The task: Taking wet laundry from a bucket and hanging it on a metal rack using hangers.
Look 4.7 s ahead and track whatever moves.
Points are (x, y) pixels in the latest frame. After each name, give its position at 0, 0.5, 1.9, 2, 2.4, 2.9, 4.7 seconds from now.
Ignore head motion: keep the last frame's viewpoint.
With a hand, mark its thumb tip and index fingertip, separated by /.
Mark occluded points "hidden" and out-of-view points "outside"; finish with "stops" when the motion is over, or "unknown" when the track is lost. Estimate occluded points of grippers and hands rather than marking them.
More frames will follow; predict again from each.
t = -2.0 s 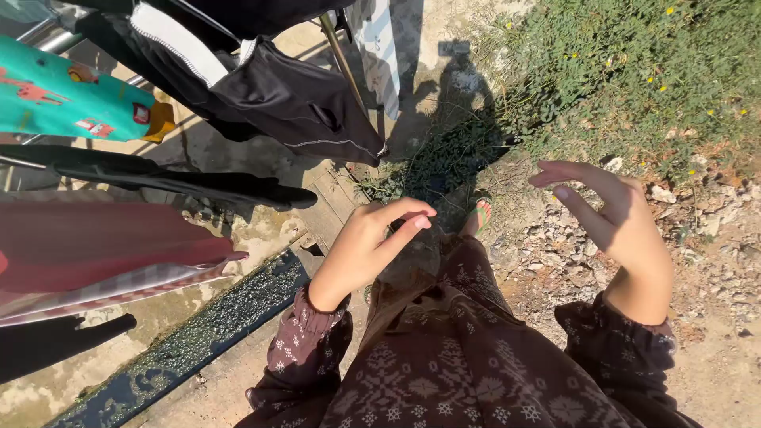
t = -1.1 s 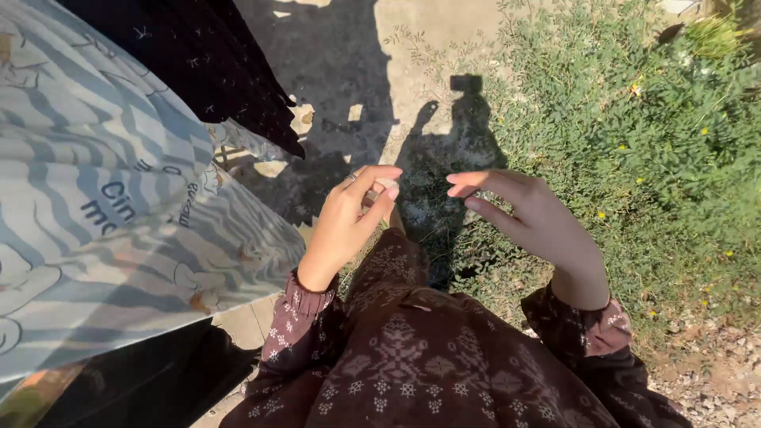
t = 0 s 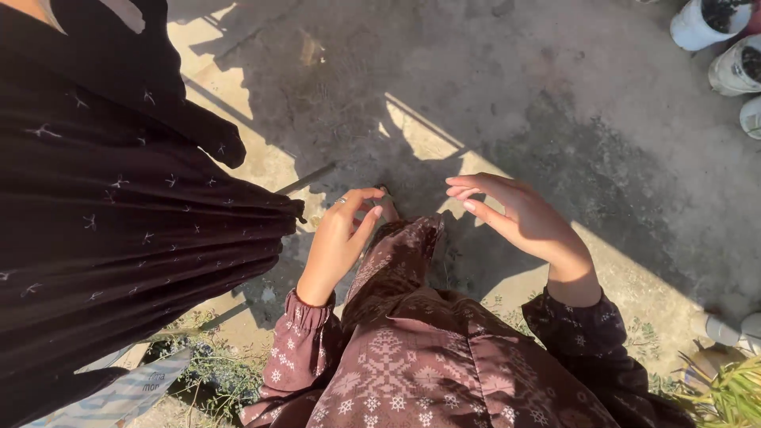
left hand: (379, 209)/(379, 195) outside outside outside outside outside outside
right hand: (467, 204)/(448, 181) outside outside outside outside outside outside

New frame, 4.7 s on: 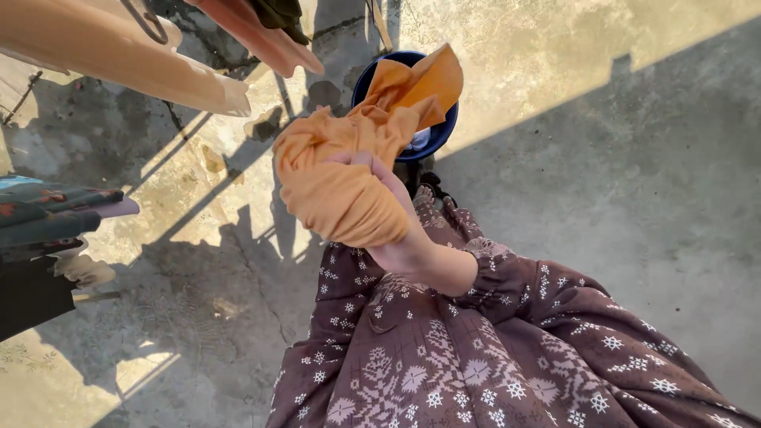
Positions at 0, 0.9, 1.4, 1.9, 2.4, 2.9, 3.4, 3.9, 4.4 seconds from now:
orange cloth garment: (357, 149) (335, 233) (355, 157) (366, 143) (408, 102) (411, 79) (408, 60) (462, 16) (458, 23)
left hand: (321, 180)/(319, 168) (231, 229)/(263, 205) (330, 204)/(318, 184) (303, 79)/(328, 86) (386, 57)/(394, 70) (405, 84)/(410, 33) (434, 22)/(421, 18) (446, 33)/(447, 2) (413, 30)/(406, 18)
right hand: (369, 182)/(354, 163) (332, 251)/(332, 245) (368, 120)/(341, 128) (423, 180)/(388, 126) (443, 75)/(445, 56) (427, 42)/(420, 41) (440, 39)/(434, 30) outside outside

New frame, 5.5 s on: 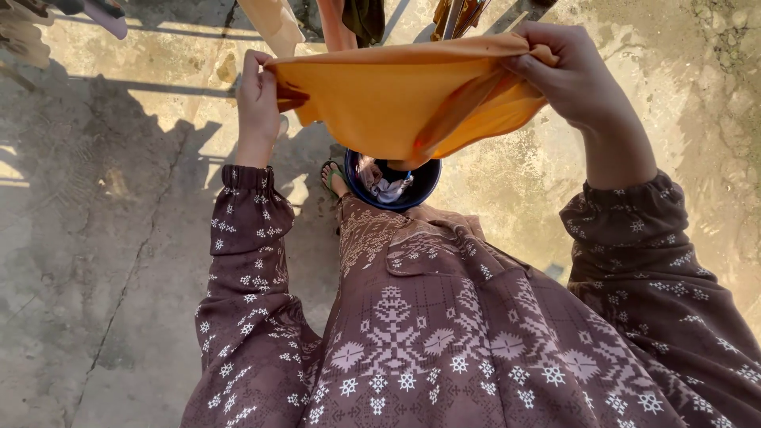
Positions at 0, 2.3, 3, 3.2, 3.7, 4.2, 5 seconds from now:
orange cloth garment: (404, 95) (403, 78) (416, 36) (347, 84) (323, 49) outside (353, 40)
left hand: (278, 70)/(287, 74) (244, 56)/(261, 55) outside (380, 40)/outside (350, 2)/outside outside outside

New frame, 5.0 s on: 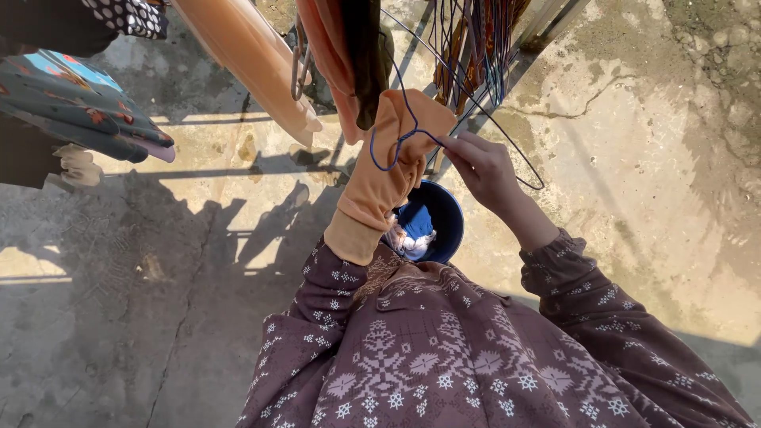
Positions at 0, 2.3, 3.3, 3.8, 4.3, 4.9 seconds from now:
orange cloth garment: (386, 166) (425, 197) (375, 221) (411, 219) (422, 195) (451, 219)
blue wire hanger: (442, 113) (440, 154) (459, 220) (487, 194) (494, 189) hidden
right hand: (449, 149)/(441, 136) (511, 165)/(499, 168) (492, 196)/(467, 201) (532, 109)/(531, 133) (557, 123)/(547, 149) (452, 96)/(455, 114)

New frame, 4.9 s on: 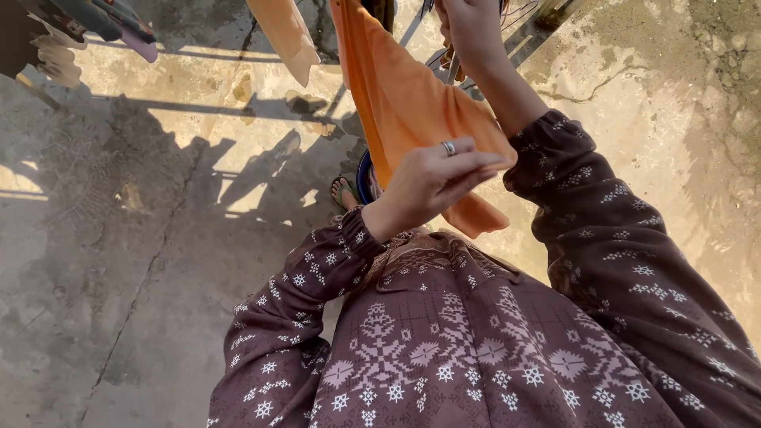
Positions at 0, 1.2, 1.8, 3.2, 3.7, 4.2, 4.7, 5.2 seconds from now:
orange cloth garment: (422, 113) (365, 116) (265, 180) outside outside outside outside outside
blue wire hanger: hidden (394, 39) (229, 104) outside outside outside outside outside
left hand: (479, 166)/(492, 149) (449, 119)/(455, 92) (289, 171)/(286, 156) outside outside outside outside outside
right hand: outside/(445, 9) (497, 29)/(480, 37) (269, 107)/(271, 101) outside outside outside outside outside

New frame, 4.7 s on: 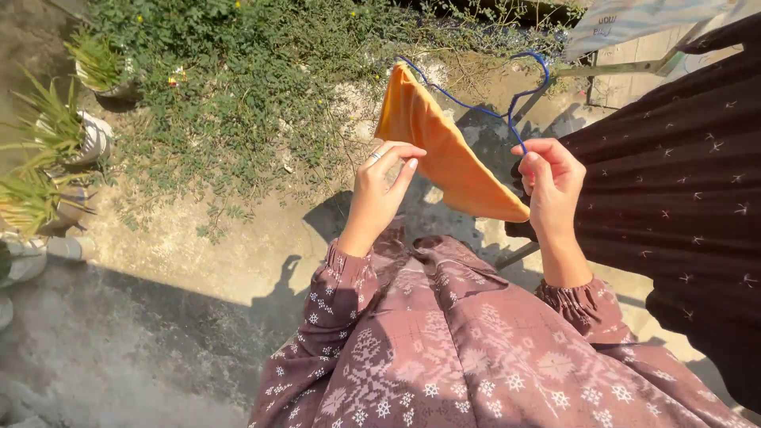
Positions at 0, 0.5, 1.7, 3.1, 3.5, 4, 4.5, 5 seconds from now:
orange cloth garment: (442, 149) outside outside outside outside outside outside outside
blue wire hanger: (490, 122) outside outside outside outside outside outside hidden
left hand: (413, 162)/(419, 156) outside outside outside outside outside outside outside
right hand: (530, 152)/(520, 153) outside outside outside outside outside outside outside

